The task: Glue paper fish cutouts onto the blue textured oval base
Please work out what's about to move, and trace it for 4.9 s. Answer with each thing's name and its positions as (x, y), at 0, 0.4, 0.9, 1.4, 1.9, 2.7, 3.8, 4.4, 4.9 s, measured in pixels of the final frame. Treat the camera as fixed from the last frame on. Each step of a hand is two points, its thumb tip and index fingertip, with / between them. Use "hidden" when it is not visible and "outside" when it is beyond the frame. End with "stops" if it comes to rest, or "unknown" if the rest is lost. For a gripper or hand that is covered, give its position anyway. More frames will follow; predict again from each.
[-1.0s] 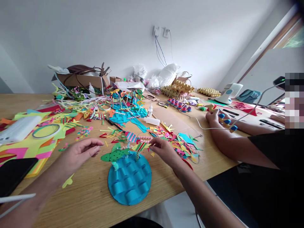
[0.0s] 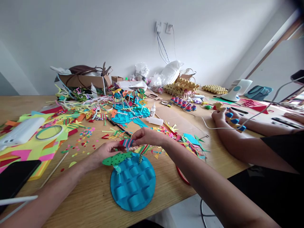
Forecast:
left hand: (125, 153)/(127, 149) (125, 152)/(128, 149) (129, 157)/(129, 154) (129, 159)/(130, 154) (130, 159)/(128, 155) (131, 151)/(127, 152) (118, 143)/(123, 140) (109, 143)/(119, 140) (112, 144)/(118, 138)
right hand: (132, 147)/(131, 147) (133, 147)/(129, 147) (132, 149)/(129, 149) (133, 149)/(130, 149) (132, 149)/(129, 149) (132, 149)/(130, 149) (133, 142)/(131, 143) (132, 141)/(130, 143) (133, 139)/(131, 141)

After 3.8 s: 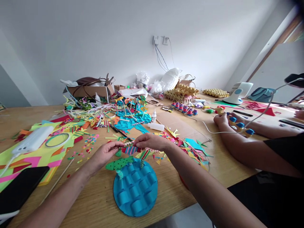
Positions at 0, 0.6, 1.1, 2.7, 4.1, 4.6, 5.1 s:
green dotted paper fish with cream spring: (119, 153) (118, 152) (118, 153) (118, 140) (117, 143) stops
left hand: (121, 148)/(125, 146) (112, 149)/(122, 146) (115, 150)/(121, 144) (121, 133)/(122, 128) unknown
right hand: (134, 148)/(133, 149) (134, 146)/(132, 149) (134, 144)/(133, 147) (134, 143)/(133, 145) (135, 153)/(133, 152) stops

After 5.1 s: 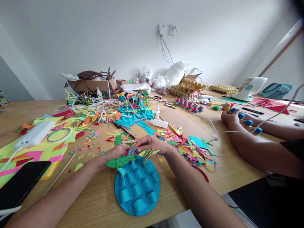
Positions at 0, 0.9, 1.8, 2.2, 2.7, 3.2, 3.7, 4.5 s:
pink and blue striped paper fish: (132, 152) (133, 151) (135, 152) (136, 151) (137, 152) (137, 151) (137, 152) (138, 149)
left hand: (133, 159)/(135, 158) (133, 161)/(136, 161) (134, 160)/(133, 165) (135, 161)/(134, 163) (136, 161)/(135, 162) (133, 165)/(135, 160) (136, 162)/(134, 162) (135, 160)/(134, 163)
right hand: (137, 152)/(134, 151) (139, 151)/(136, 150) (139, 152)/(134, 150) (139, 151)/(135, 148) (145, 142)/(140, 138) (146, 149)/(141, 145) (143, 151)/(144, 149) (139, 152)/(138, 150)

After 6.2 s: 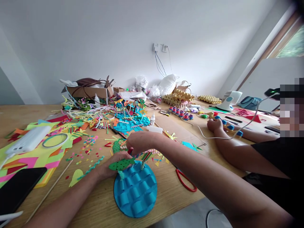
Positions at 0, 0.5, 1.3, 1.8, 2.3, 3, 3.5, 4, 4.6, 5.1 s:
pink and blue striped paper fish: (130, 151) (130, 152) (132, 150) (131, 149) (135, 154) stops
green dotted paper fish with cream spring: (116, 147) (116, 147) (116, 147) (116, 147) (116, 147) (116, 147) (115, 141) (143, 119) (170, 121) (180, 125)
left hand: (133, 167)/(131, 165) (134, 165)/(132, 165) (133, 165)/(132, 167) (132, 165)/(131, 163) (137, 165)/(138, 161) stops
right hand: (135, 156)/(132, 152) (135, 155)/(132, 154) (134, 155)/(132, 153) (133, 155)/(130, 154) (130, 146)/(128, 146) (129, 148)/(129, 147) (128, 141)/(129, 140) (142, 130)/(145, 130) (162, 136)/(163, 137) (167, 138)/(167, 139)

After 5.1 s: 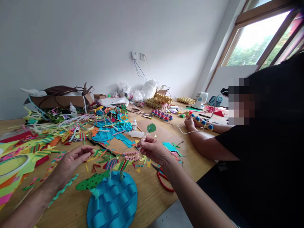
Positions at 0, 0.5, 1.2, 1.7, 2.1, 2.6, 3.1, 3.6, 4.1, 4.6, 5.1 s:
green dotted paper fish with cream spring: (152, 128) (135, 129) (125, 135) (122, 143) (124, 151) (128, 157) (117, 159) (117, 181) (113, 190) (97, 192) (116, 178)
left hand: (91, 153)/(94, 149) (113, 187)/(115, 172) (104, 188)/(107, 186) (100, 188)/(103, 190) (103, 191)/(101, 191) (104, 192)/(102, 193) (96, 192)/(105, 204) (105, 202)/(107, 218) (102, 209)/(103, 222) (104, 207)/(103, 216) (107, 201)/(106, 216)
right hand: (140, 143)/(142, 144) (119, 160)/(122, 157) (100, 177)/(108, 170) (92, 187)/(102, 180) (90, 192)/(101, 185) (91, 192)/(101, 190) (85, 199)/(97, 201) (105, 203)/(110, 214) (105, 208)/(102, 218) (101, 202)/(100, 211) (95, 207)/(108, 199)

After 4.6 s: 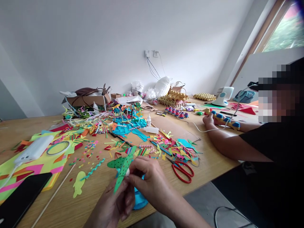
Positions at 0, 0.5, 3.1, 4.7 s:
green dotted paper fish with cream spring: (124, 169) (139, 161) hidden hidden
large white glue bottle: (152, 130) (152, 130) (150, 128) (157, 104)
right hand: (129, 176)/(129, 181) (126, 176)/(134, 175) (152, 131)/(152, 128) (159, 112)/(159, 106)

